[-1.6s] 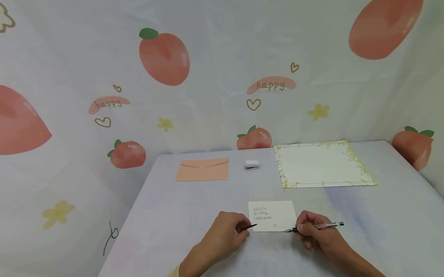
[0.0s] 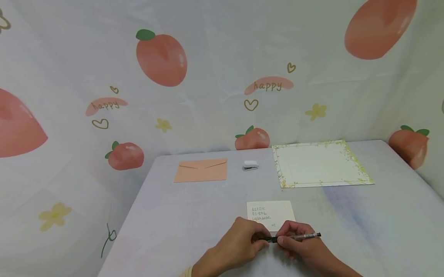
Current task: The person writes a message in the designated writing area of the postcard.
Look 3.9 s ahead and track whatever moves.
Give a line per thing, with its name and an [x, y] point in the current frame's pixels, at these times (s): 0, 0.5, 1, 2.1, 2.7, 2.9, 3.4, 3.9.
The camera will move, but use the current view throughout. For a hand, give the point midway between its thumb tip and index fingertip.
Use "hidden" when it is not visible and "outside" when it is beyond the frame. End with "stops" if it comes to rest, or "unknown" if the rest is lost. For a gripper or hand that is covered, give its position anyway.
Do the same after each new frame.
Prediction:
clear pen with black grip: [291, 238] [288, 238] [271, 233] [281, 236] [310, 219] [311, 219] [310, 219] hidden
pen cap with black clip: [264, 239] [262, 239] [248, 225] [273, 209] [300, 194] [302, 195] [302, 198] hidden
left hand: [269, 245] [266, 247] [252, 231] [261, 214] [232, 217] [228, 218] [223, 221] unknown
right hand: [278, 242] [274, 243] [283, 239] [279, 239] [307, 222] stops

